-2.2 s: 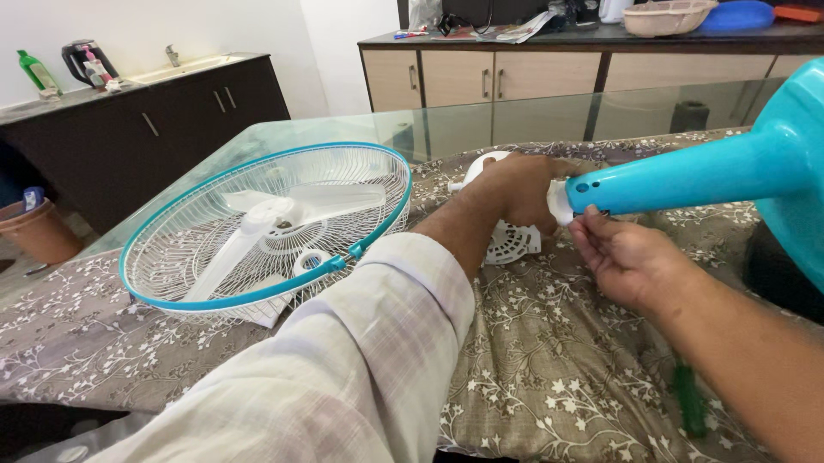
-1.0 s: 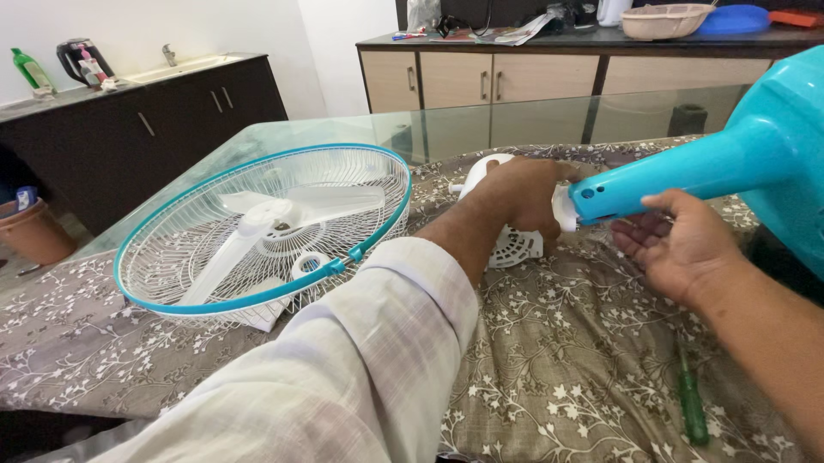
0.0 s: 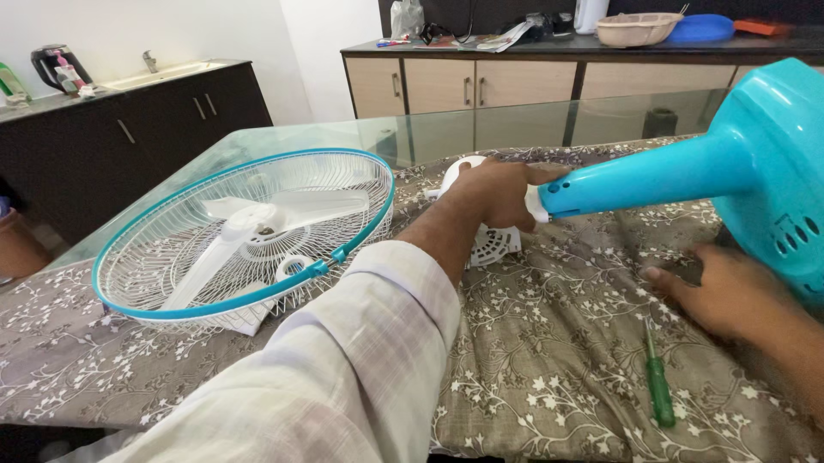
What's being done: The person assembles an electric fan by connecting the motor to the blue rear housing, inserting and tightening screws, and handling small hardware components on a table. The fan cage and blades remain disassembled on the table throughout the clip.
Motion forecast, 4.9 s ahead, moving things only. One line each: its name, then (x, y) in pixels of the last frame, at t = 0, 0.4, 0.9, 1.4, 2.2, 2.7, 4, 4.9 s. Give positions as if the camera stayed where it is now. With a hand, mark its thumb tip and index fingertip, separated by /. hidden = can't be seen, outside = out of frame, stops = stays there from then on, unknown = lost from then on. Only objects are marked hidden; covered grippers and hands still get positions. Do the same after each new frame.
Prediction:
white fan motor: (484, 216) (490, 214) (469, 203) (470, 206) (468, 207) (469, 209) (479, 208) (486, 211)
blue fan stand housing: (727, 165) (727, 165) (727, 165) (715, 146) (715, 151) (720, 158) (679, 188) (671, 187)
left hand: (529, 236)/(563, 176) (536, 234)/(567, 178) (575, 246)/(521, 201) (561, 222)/(526, 199) (558, 219)/(524, 196) (541, 230)/(527, 189) (470, 188)/(415, 187) (504, 223)/(472, 221)
right hand: (651, 275)/(699, 255) (686, 280)/(713, 265) (668, 283)/(697, 264) (730, 280)/(722, 269) (773, 240)/(780, 212) (781, 253)/(784, 253) (622, 176)/(584, 213) (613, 182)/(593, 186)

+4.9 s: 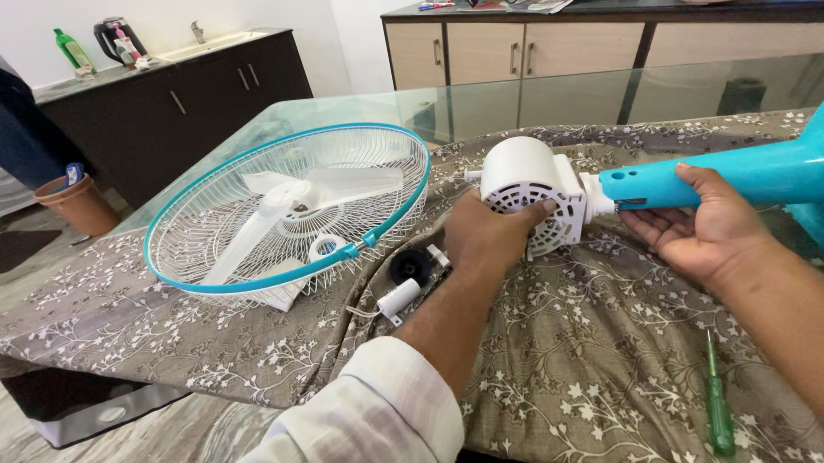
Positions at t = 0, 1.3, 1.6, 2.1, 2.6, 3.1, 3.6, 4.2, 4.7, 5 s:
white fan motor: (532, 195) (562, 237) stops
blue fan stand housing: (766, 175) outside outside stops
switch block with white push buttons: hidden (443, 327) (443, 327) (443, 327) (443, 327) (443, 327) (453, 316) (439, 274) (453, 270) (453, 270)
left hand: (552, 209)/(516, 206) (557, 276)/(518, 249) (443, 257)/(440, 244) (439, 252)/(446, 252) (441, 245)/(445, 243) (464, 217)/(471, 201) (445, 295)/(434, 268) (435, 292)/(422, 254) (428, 308)/(439, 296) (445, 319)/(445, 292)
right hand: (682, 166)/(657, 169) (735, 209)/(712, 224) (716, 234)/(716, 259) (676, 280)/(686, 297) (683, 309)/(697, 310) (673, 312)/(682, 309) (637, 336)/(649, 333) (572, 449)/(543, 389) (472, 386)/(454, 328) (467, 382)/(466, 311)

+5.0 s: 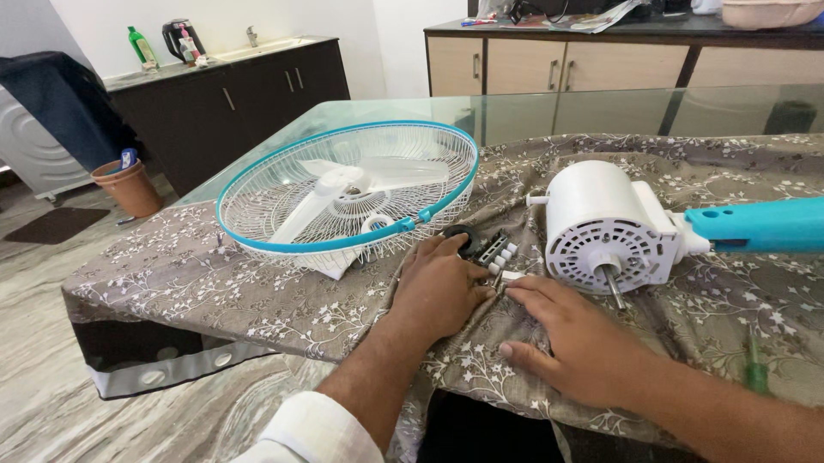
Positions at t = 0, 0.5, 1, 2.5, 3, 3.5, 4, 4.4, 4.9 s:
long metal bolt: hidden hidden hidden (730, 250) (736, 208) (703, 204) stops
left hand: (490, 293)/(491, 270) (488, 272)/(485, 265) (503, 289)/(490, 288) (724, 262)/(728, 290) (751, 299)/(771, 323) (732, 308)/(752, 317) (731, 307)/(754, 323) (721, 304)/(744, 320) (713, 303)/(733, 319)
right hand: (509, 348)/(511, 288) (510, 349)/(513, 288) (511, 349)/(516, 290) (725, 258)/(743, 240) (739, 193)/(756, 177) (711, 204)/(718, 191) (713, 202)/(717, 189) (708, 210)/(704, 192) (707, 209)/(716, 193)

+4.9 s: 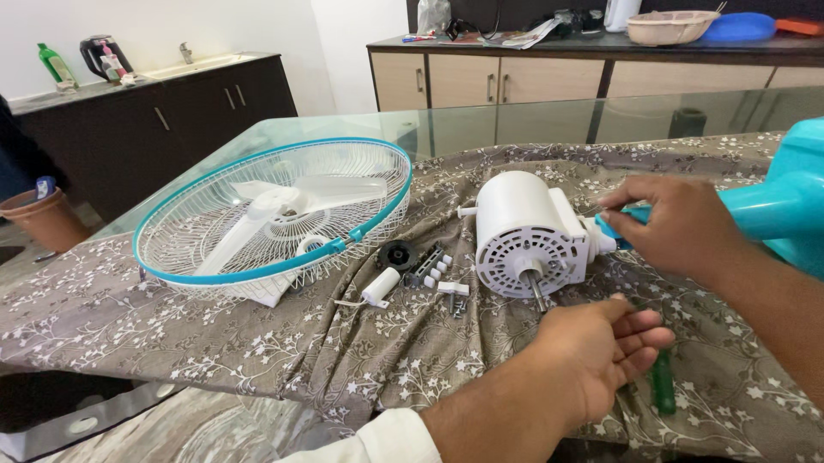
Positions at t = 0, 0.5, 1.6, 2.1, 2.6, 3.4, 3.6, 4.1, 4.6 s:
blue fan stand housing: (772, 206) (772, 206) (763, 207) (768, 203) (776, 204) (779, 182) (773, 183) stops
long metal bolt: (606, 210) (604, 211) (611, 213) (618, 209) (628, 206) (664, 189) (640, 197) (634, 184) (631, 182)
left hand: (618, 302)/(636, 315) (608, 298)/(625, 309) (619, 292)/(636, 301) (604, 195)/(584, 199) (601, 217)/(582, 209) (619, 263)/(574, 229) (616, 260)/(579, 228) stops
right hand: (608, 216)/(615, 200) (609, 213)/(608, 198) (617, 266)/(612, 205) (613, 256)/(623, 207) (636, 211)/(639, 198) (675, 190)/(685, 181) (655, 191)/(670, 185) (653, 191)/(667, 198) (649, 189)/(665, 194)

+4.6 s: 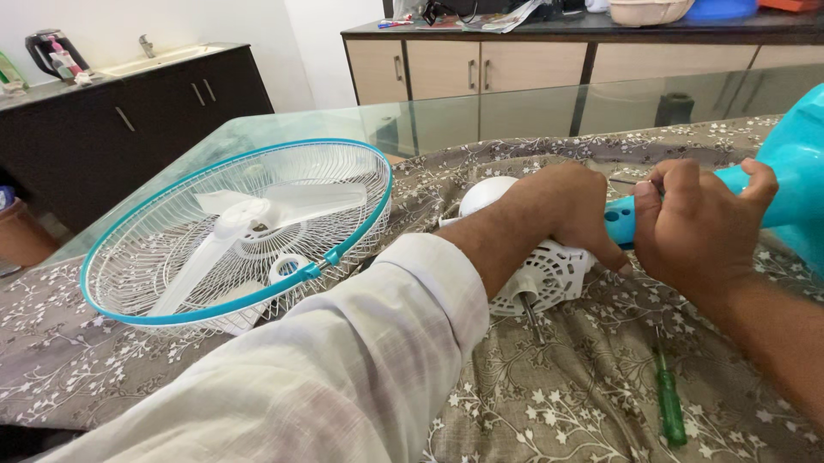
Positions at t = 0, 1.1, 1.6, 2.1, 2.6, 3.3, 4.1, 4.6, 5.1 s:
blue fan stand housing: (785, 183) (772, 189) (782, 188) (808, 186) (805, 204) outside stops
green screwdriver: (667, 391) (667, 391) (667, 391) (667, 391) (667, 391) (659, 396) (779, 273) (772, 275) (771, 275)
long metal bolt: (627, 181) (609, 216) (616, 220) stops
left hand: (612, 272)/(570, 232) (614, 276)/(568, 229) (613, 276)/(569, 233) (617, 278)/(569, 231) (642, 229)/(591, 183) (664, 290)/(666, 274) (636, 264)/(629, 256) (626, 269)/(619, 264) (634, 268)/(614, 248)
right hand: (647, 188)/(665, 192) (619, 221)/(621, 203) (634, 253)/(619, 217) (630, 255)/(617, 218) (643, 256)/(650, 197) (689, 378)/(663, 349) (771, 301)/(781, 283) (769, 305)/(774, 291) (768, 306)/(781, 288)

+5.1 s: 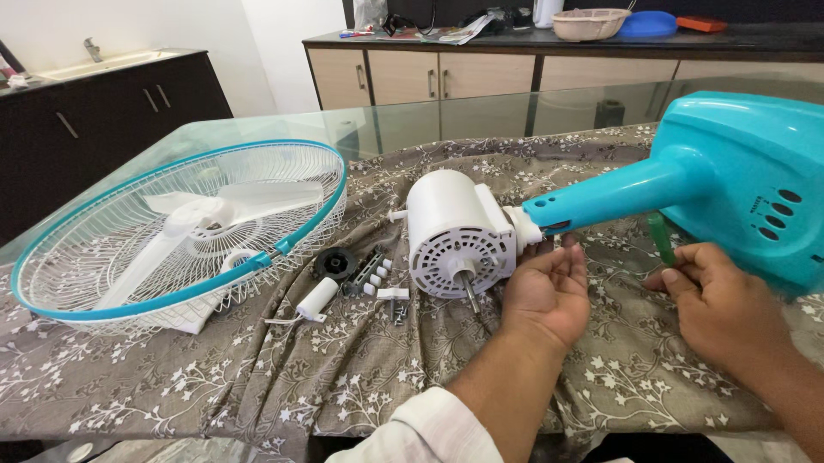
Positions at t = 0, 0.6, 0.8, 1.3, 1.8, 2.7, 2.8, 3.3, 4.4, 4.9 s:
green screwdriver: (663, 246) (660, 247) (659, 246) (657, 248) (657, 246) (604, 125) (576, 128) (559, 139) (547, 145) (547, 137)
left hand: (562, 248)/(547, 233) (558, 245)/(547, 237) (558, 245)/(545, 236) (552, 242)/(541, 232) (549, 244)/(543, 237) (529, 232)/(539, 242) (528, 232)/(540, 241) (532, 233)/(541, 239) stops
right hand: (667, 275)/(678, 260) (668, 276)/(676, 262) (668, 275)/(675, 262) (666, 276)/(676, 267) (665, 276)/(675, 266) (587, 159)/(639, 84) (562, 161)/(597, 83) (549, 174)/(576, 103) (544, 135)/(546, 105) (534, 141)/(547, 100)

